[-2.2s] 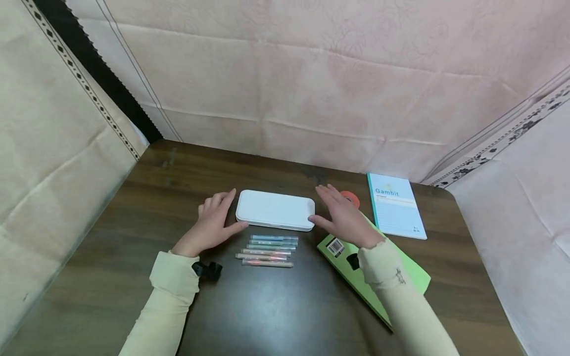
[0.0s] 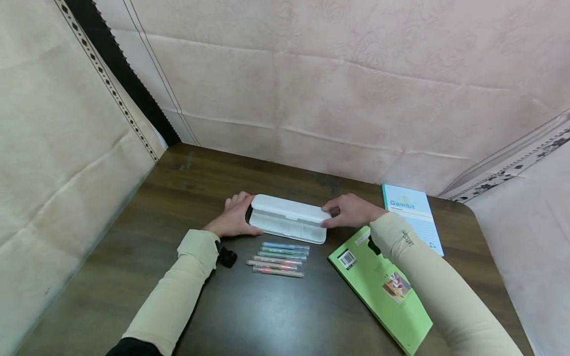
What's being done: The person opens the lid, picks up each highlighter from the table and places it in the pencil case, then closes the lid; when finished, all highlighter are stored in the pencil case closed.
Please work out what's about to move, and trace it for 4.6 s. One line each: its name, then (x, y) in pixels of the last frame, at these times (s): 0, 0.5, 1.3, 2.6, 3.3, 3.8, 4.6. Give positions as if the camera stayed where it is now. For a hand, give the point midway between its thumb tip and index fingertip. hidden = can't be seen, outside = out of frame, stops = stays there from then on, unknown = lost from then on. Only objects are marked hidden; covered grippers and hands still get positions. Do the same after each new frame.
blue highlighter: (286, 246) (286, 246) (286, 246) (285, 246) (293, 229) (303, 209) (297, 214)
right hand: (318, 219) (332, 190) (333, 189) (301, 248) (311, 232) (318, 214) (315, 215)

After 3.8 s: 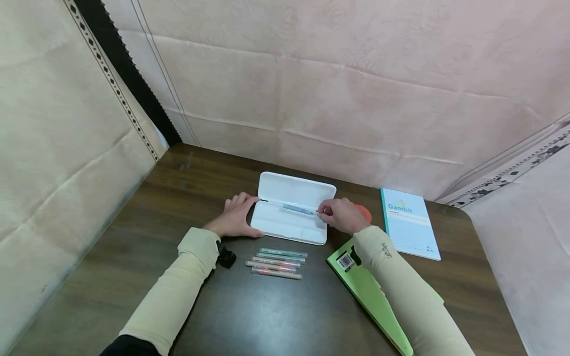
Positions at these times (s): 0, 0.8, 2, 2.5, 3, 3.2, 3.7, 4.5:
blue highlighter: (302, 211) (297, 215) (294, 219) stops
green highlighter: (283, 252) (283, 252) (281, 252) (285, 244) (299, 209) (298, 211) (297, 217) (296, 216)
right hand: (317, 216) (314, 216) (299, 253) (303, 244) (314, 216) (314, 217) (315, 219) (301, 252)

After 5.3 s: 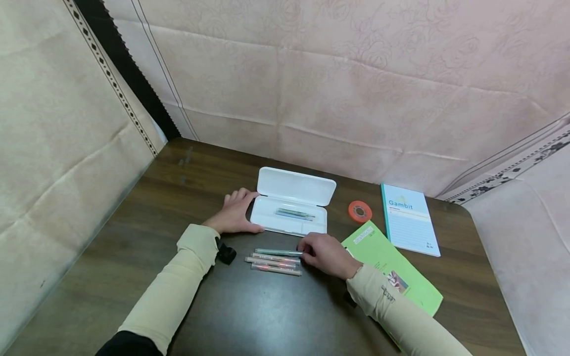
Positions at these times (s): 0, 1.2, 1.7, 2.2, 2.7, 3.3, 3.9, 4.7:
teal highlighter: (281, 252) (298, 209) stops
pink highlighter: (276, 258) (276, 258) (276, 258) (276, 258) (276, 258) (277, 255) (289, 230) (297, 211)
right hand: (298, 254) (314, 214) (315, 214) (310, 227) (296, 256) (294, 257) (305, 234) (310, 214)

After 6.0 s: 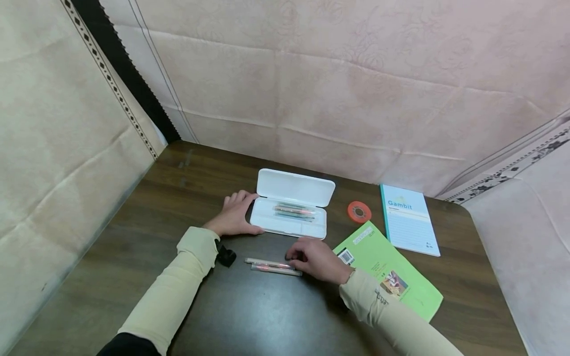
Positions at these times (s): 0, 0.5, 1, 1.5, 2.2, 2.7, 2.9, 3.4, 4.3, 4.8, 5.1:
peach highlighter: (270, 263) (270, 263) (272, 261) (277, 231) (276, 220) (276, 226) stops
orange highlighter: (276, 270) (276, 270) (276, 270) (276, 270) (276, 270) (276, 270) (276, 270) (275, 277) (283, 241) (281, 221) (280, 221)
right hand: (286, 261) (286, 263) (288, 260) (294, 236) (290, 224) (292, 227) (294, 240) (290, 279) (298, 247) (290, 223) (290, 224)

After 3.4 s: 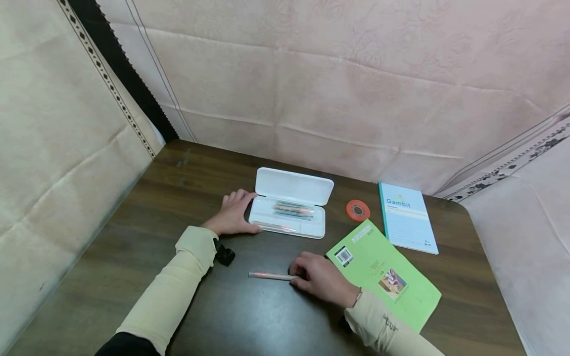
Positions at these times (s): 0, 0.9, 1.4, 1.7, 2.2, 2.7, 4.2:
orange highlighter: (273, 276) (281, 240) (279, 220) (279, 220) (278, 221) (278, 221) hidden
right hand: (289, 278) (297, 246) (289, 222) (288, 222) (301, 211) (330, 182) (312, 225)

